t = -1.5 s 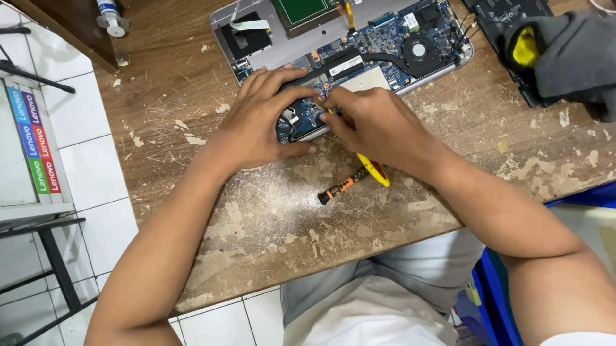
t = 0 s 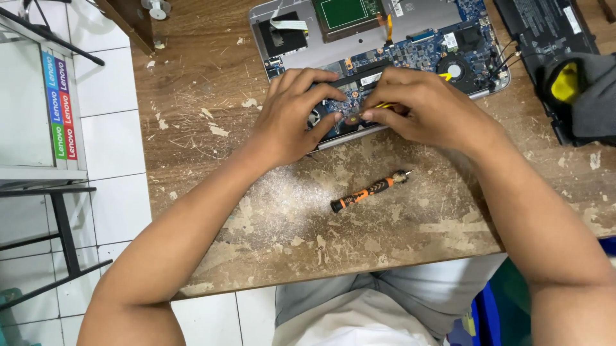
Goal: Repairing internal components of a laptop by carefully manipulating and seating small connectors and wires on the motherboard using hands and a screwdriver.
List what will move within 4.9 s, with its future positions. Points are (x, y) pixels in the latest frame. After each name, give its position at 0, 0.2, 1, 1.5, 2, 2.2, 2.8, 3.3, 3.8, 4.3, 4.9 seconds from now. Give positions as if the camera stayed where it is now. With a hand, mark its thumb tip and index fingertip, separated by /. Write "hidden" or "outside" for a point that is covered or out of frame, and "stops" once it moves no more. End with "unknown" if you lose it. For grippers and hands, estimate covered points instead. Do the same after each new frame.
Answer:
yellow and red screwdriver: (409, 93) (392, 83) (418, 22) (405, 25) (386, 36) (391, 32) (397, 33) (391, 33) (390, 34) (390, 35) (385, 37)
left hand: (339, 119)/(344, 99) (330, 109)/(338, 101) (344, 90)/(351, 74) (338, 91)/(341, 78) (324, 102)/(327, 83) (326, 100)/(329, 84) (326, 101)/(328, 89) (325, 101)/(329, 83) (324, 102)/(330, 88) stops
right hand: (367, 121)/(361, 112) (348, 107)/(362, 113) (361, 77)/(378, 80) (354, 82)/(363, 82) (345, 94)/(347, 96) (343, 87)/(345, 88) (337, 82)/(343, 82) (336, 84)/(349, 89) (333, 89)/(348, 94) (334, 90)/(346, 95) (332, 95)/(347, 101)

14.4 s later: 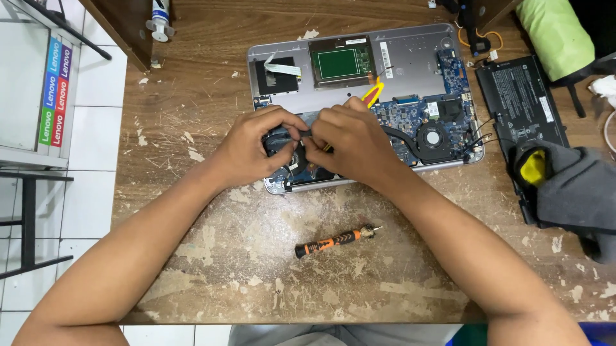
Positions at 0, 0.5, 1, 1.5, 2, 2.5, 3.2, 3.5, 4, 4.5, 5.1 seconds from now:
yellow and red screwdriver: (370, 98) (370, 98) (368, 98) (372, 97) (355, 99) (368, 97) (363, 98) (368, 95) (369, 97) (369, 95) (374, 96)

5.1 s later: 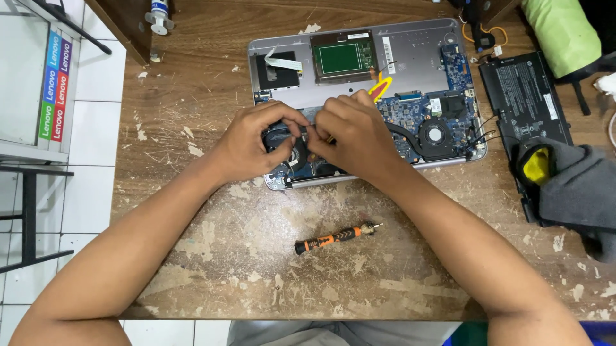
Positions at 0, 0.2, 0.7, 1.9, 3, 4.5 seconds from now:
yellow and red screwdriver: (376, 91) (367, 93) (376, 93) (358, 95) (364, 93) (370, 91)
right hand: (311, 128)/(328, 140) (305, 136)/(326, 146) (310, 128)/(329, 141) (303, 144)/(325, 154) (302, 139)/(325, 149) (309, 132)/(327, 144)

